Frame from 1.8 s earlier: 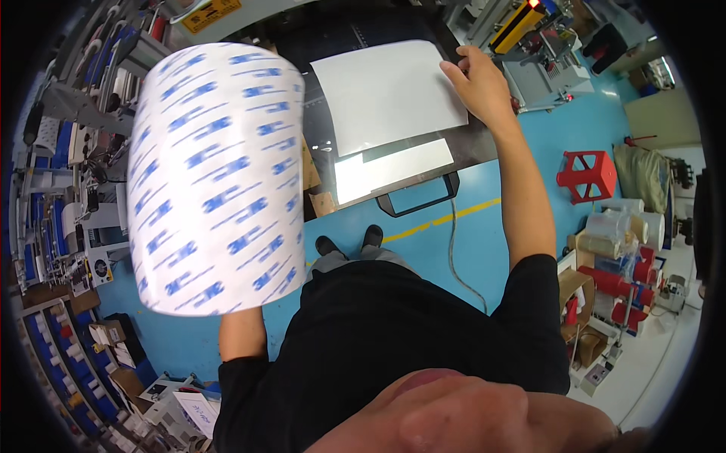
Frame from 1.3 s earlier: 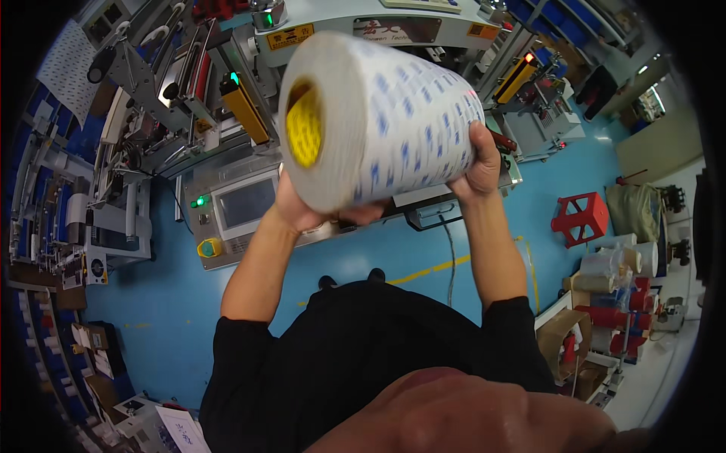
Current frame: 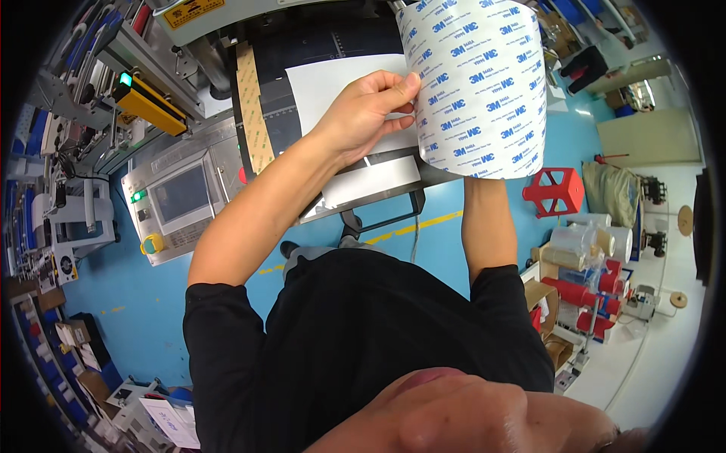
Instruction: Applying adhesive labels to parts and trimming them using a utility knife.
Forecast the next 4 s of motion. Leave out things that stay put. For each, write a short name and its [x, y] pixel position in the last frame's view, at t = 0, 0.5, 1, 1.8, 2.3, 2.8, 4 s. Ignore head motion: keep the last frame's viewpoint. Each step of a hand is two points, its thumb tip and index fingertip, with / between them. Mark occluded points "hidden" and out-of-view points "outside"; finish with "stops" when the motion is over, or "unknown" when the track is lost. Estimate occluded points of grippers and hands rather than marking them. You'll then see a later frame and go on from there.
roll of 3M adhesive tape: [476, 86] [475, 91] [480, 100] [476, 98] [475, 73] [473, 74] [468, 86]
left hand: [416, 75]/[417, 92] [413, 79]/[415, 85] [403, 64]/[402, 60] [402, 68]/[397, 71] [334, 70]/[323, 71] [328, 87]/[318, 75] [336, 113]/[325, 84]
right hand: [506, 87]/[481, 60] [501, 85]/[480, 67] [505, 93]/[487, 67] [502, 99]/[482, 68] [468, 79]/[469, 60] [488, 85]/[472, 72] [446, 107]/[452, 90]

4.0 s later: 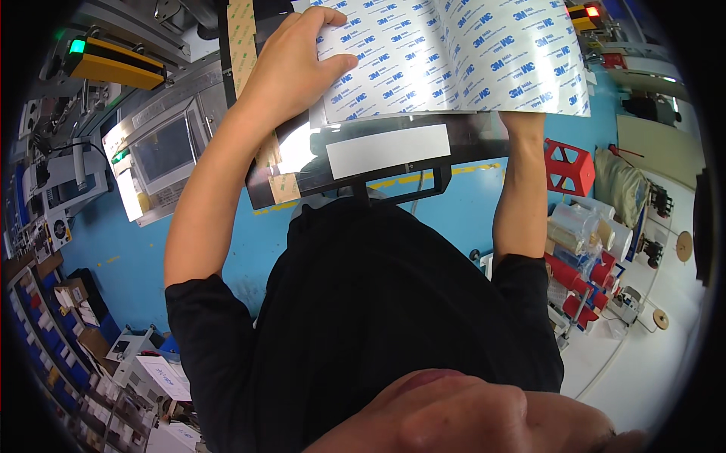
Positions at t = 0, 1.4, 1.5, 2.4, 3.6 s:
roll of 3M adhesive tape: [516, 54] [495, 36] [502, 32] [441, 22] [414, 3]
large white backing sheet: [383, 66] [383, 66] [383, 66] [377, 113] [373, 126]
left hand: [352, 60]/[341, 22] [349, 81]/[356, 32] [350, 81]/[356, 34] [381, 180]/[381, 126] [354, 128]/[351, 74]
right hand: [486, 72]/[498, 55] [478, 114]/[483, 69] [507, 127]/[504, 66] [522, 70]/[502, 20] [486, 90]/[492, 78]

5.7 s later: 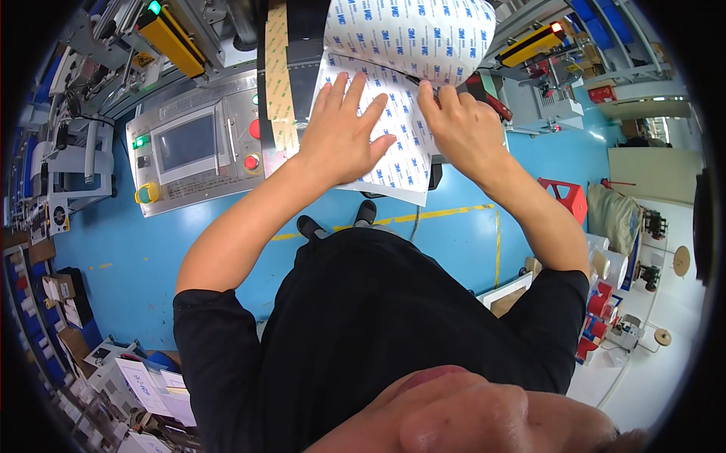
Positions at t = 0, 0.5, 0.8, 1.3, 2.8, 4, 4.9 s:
roll of 3M adhesive tape: [411, 34] [411, 34] [418, 20] [178, 95] [140, 138] stops
large white backing sheet: [377, 130] [377, 130] [377, 130] [384, 119] [385, 68] [380, 82] [379, 86]
utility knife: [415, 80] [516, 102] [477, 142] [416, 143] [456, 60] [442, 78] [449, 80]
left hand: [390, 137]/[383, 94] [361, 85]/[333, 47] outside [107, 145]/[101, 88] [204, 102]/[188, 71] [343, 92]/[328, 57] unknown
right hand: [442, 110]/[428, 84] [524, 135]/[517, 111] [468, 145]/[468, 135] [432, 157]/[430, 132] [446, 85]/[459, 63] [439, 90]/[449, 92] [439, 90]/[450, 89]

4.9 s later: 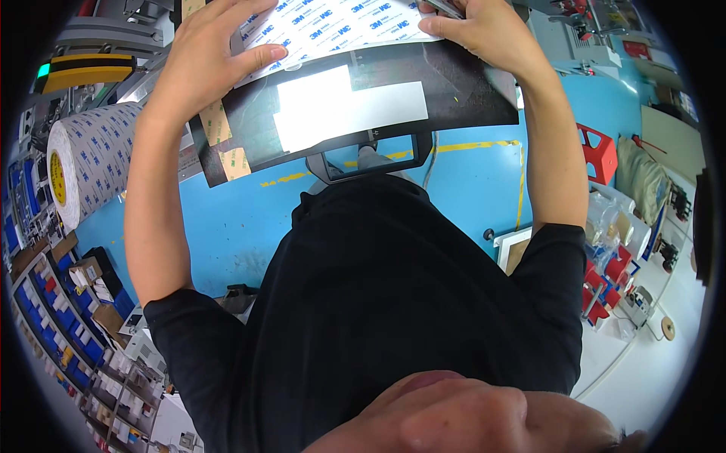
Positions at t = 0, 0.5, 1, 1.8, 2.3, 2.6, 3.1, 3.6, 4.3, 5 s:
large white backing sheet: [338, 25] [331, 17] outside outside outside stops
narrow white strip: [354, 114] [354, 114] [354, 114] [354, 114] [354, 114] [354, 114] [393, 102] [360, 110] stops
utility knife: [445, 8] outside [543, 23] hidden hidden hidden hidden hidden hidden hidden
right hand: [430, 22]/[448, 20] [426, 23]/[447, 19] [535, 42]/[530, 38] [513, 62]/[519, 50] [463, 126]/[442, 103] [479, 125]/[426, 111] [427, 106]/[429, 106] [450, 125]/[433, 111] [466, 120]/[429, 112] [423, 100]/[435, 94]

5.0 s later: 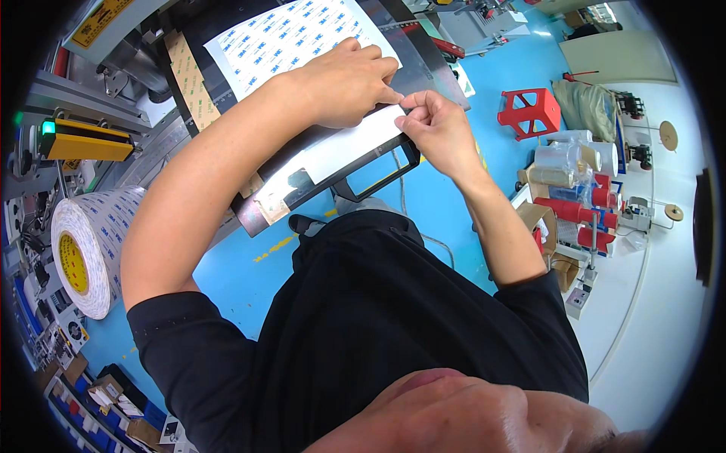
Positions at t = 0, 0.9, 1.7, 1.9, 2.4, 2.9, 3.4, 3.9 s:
large white backing sheet: [297, 45] [297, 45] [320, 57] [329, 66] [334, 76] [325, 69] [308, 53] [310, 63]
narrow white strip: [352, 144] [493, 156] [484, 33] [486, 35] [490, 40] [494, 46] [435, 58] [366, 83]
left hand: [365, 98]/[393, 102] [350, 91]/[372, 78] [288, 91]/[286, 63] [292, 89]/[279, 64] [294, 89]/[281, 62] [292, 89]/[281, 62] [289, 89]/[283, 63] [339, 123]/[333, 107]
right hand: [398, 118]/[404, 111] [515, 94]/[504, 89] [396, 54]/[379, 50] [392, 46]/[388, 39] [397, 57]/[389, 54] [398, 61]/[390, 58] [405, 56]/[387, 44] [413, 44]/[404, 31]

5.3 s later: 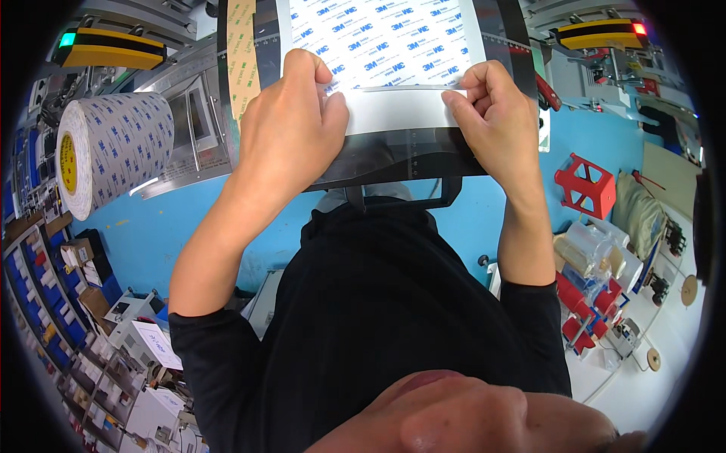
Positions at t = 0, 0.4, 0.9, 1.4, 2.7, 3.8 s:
narrow white strip: [395, 110] [398, 110] [397, 109] [396, 110] [408, 112] [411, 173]
left hand: [331, 98]/[316, 79] [332, 98]/[317, 83] [332, 97]/[318, 82] [328, 98]/[317, 85] [358, 102]/[332, 76] [338, 75]/[336, 48]
right hand: [450, 93]/[468, 89] [453, 94]/[475, 96] [452, 91]/[472, 94] [450, 92]/[471, 93] [414, 140]/[439, 105] [475, 172]/[492, 153]

